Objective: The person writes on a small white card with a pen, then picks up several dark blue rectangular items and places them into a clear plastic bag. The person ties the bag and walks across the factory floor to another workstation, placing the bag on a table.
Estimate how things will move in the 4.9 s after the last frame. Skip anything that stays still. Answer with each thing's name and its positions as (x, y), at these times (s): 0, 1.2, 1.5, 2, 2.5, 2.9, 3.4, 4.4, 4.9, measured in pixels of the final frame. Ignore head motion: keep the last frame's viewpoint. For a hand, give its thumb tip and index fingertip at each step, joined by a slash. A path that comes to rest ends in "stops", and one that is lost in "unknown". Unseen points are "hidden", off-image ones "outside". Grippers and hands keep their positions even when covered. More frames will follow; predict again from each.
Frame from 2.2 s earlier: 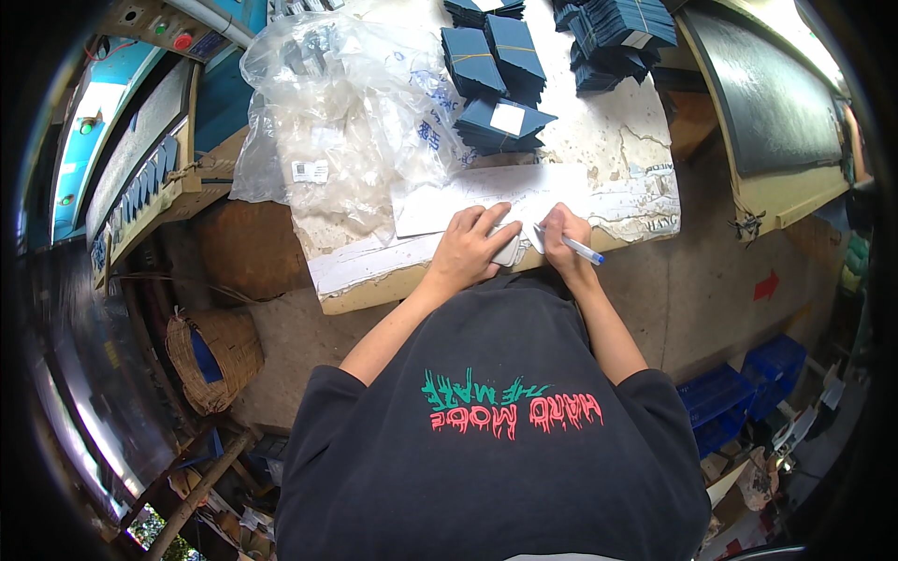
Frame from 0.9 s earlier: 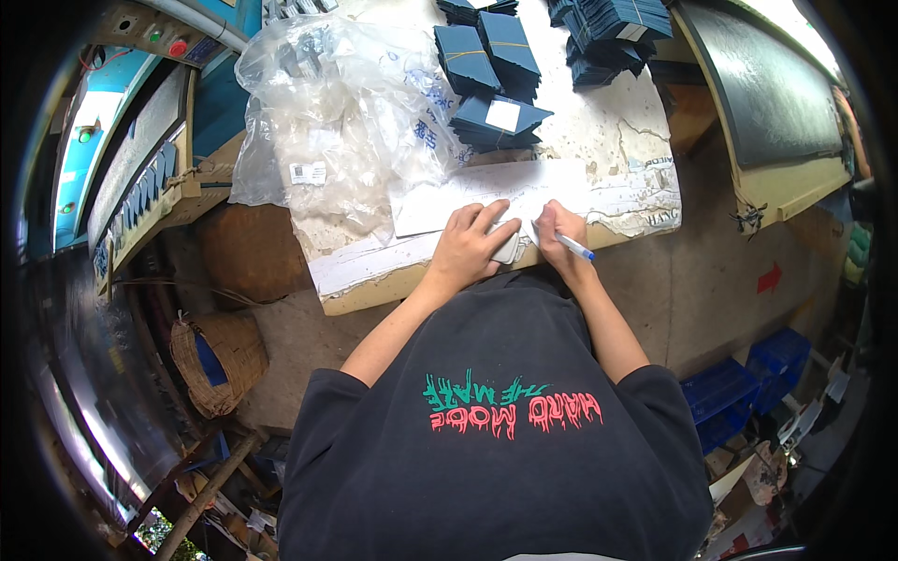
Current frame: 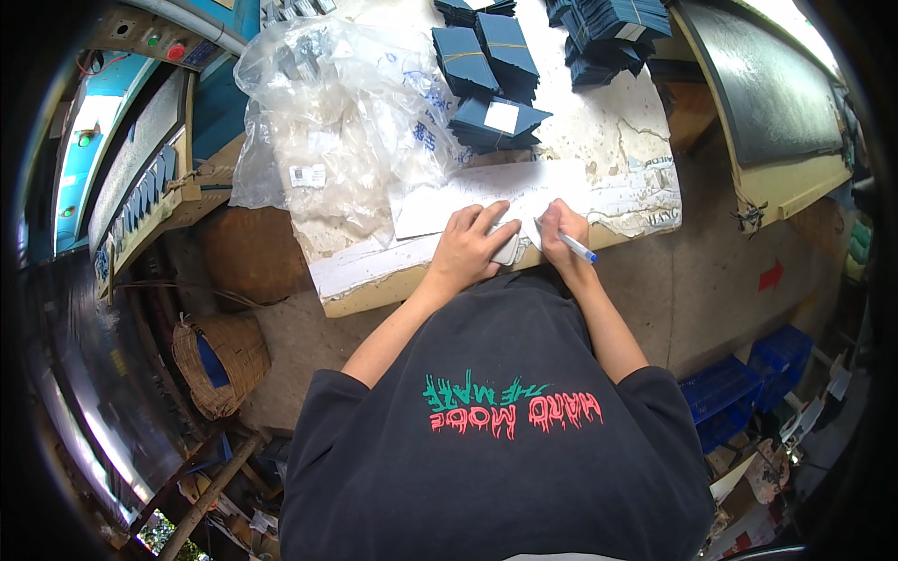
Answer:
white pen with blue cap: (572, 245) (574, 251) (574, 250) (580, 249) (591, 250) (577, 251) stops
right hand: (545, 203)/(546, 220) (546, 213)/(550, 229) (547, 210)/(550, 227) (549, 211)/(551, 228) (565, 208)/(558, 226) (551, 212)/(551, 230) stops

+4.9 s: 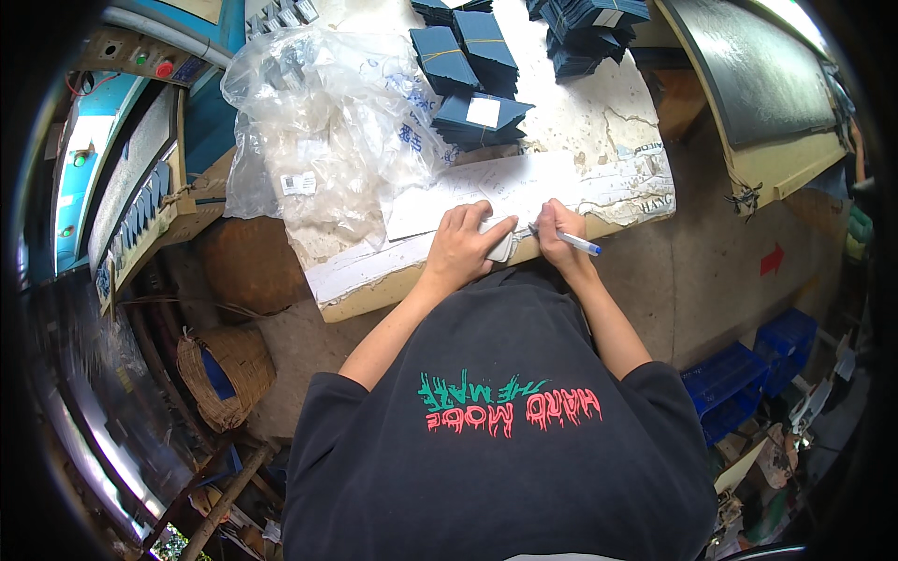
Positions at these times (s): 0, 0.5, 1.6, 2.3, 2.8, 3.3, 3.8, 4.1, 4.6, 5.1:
white pen with blue cap: (575, 241) (583, 238) (571, 240) (567, 238) (565, 247) (540, 240) (589, 234) (571, 234) (524, 213) (512, 211)
small stack of white cards: (500, 245) (500, 245) hidden (500, 246) (490, 248) (466, 253) (489, 253) (498, 257) stops
small white card: (526, 217) (526, 217) (526, 217) (526, 217) (517, 214) (513, 206) (556, 185) (555, 177) stops
right hand: (540, 205)/(545, 223) (551, 198)/(546, 219) (536, 204)/(541, 220) (532, 203)/(540, 218) (528, 211)/(539, 208) (519, 221)/(537, 203) (578, 200)/(585, 186) (542, 194)/(531, 198) (497, 183)/(505, 198) (485, 185)/(496, 197)

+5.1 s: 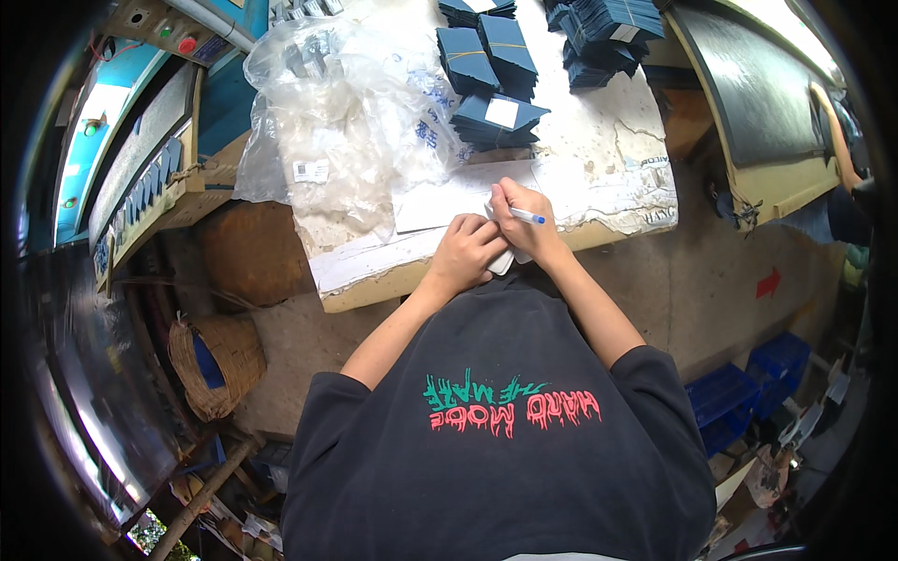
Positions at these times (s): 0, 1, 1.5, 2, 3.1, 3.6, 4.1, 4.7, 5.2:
white pen with blue cap: (521, 213) (542, 225) (542, 227) (543, 229) (549, 227) (549, 227) (556, 230) (550, 234) (549, 235)
right hand: (496, 186)/(505, 199) (510, 194)/(519, 210) (513, 194)/(519, 210) (517, 191)/(522, 211) (524, 189)/(527, 206) (526, 187)/(529, 204) (526, 195)/(529, 213) stops

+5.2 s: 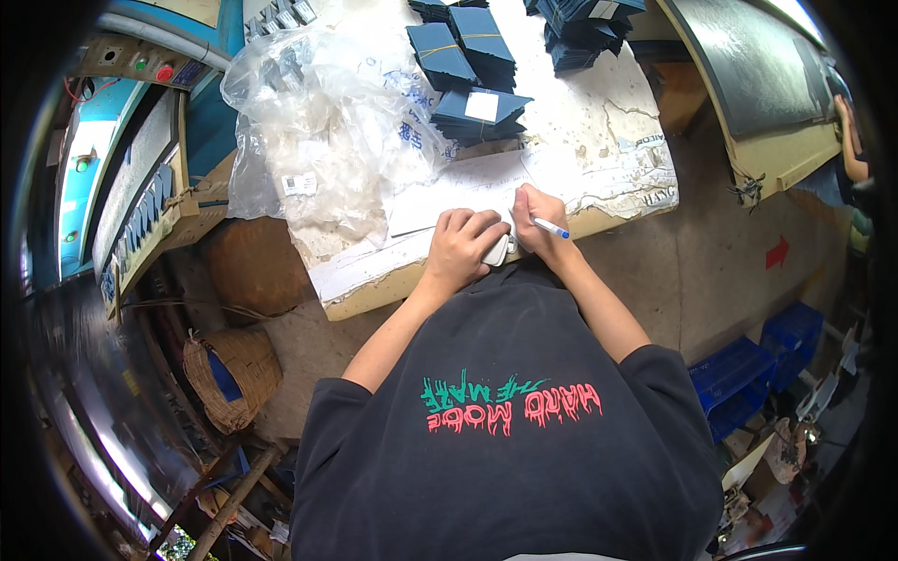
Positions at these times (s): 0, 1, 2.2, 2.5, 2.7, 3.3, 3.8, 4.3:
white pen with blue cap: (546, 226) (556, 235) (553, 231) (563, 238) (556, 239) (557, 238) (560, 237) (569, 235)
right hand: (515, 191)/(521, 206) (522, 199)/(527, 216) (524, 197)/(530, 212) (528, 204)/(533, 220) (522, 207)/(530, 221) (526, 205)/(534, 221) (529, 203)/(534, 219) (538, 198)/(540, 217)

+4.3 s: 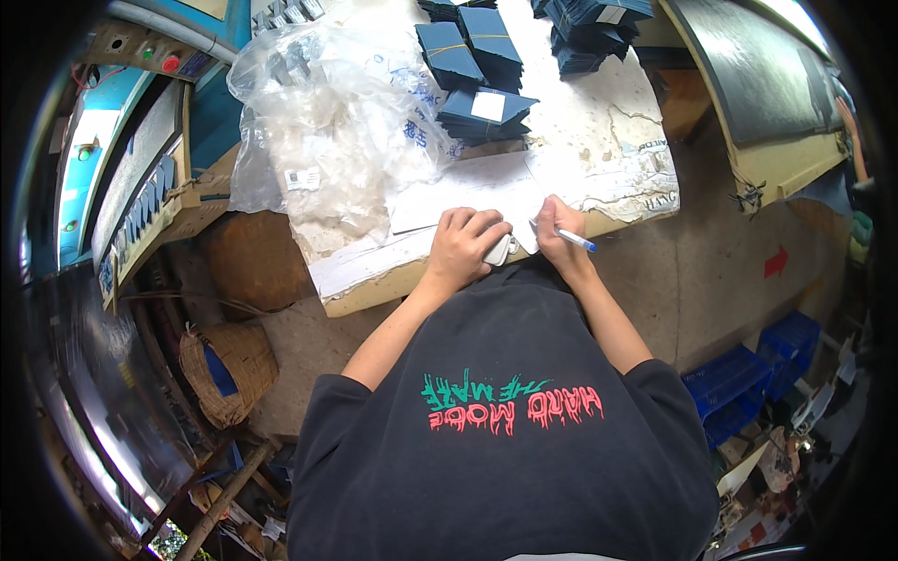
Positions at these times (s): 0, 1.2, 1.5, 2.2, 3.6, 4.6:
right hand: (540, 200)/(542, 219) (544, 202)/(546, 220) (537, 212)/(541, 229) (535, 210)/(540, 226) (539, 210)/(542, 227) (535, 221)/(540, 237)

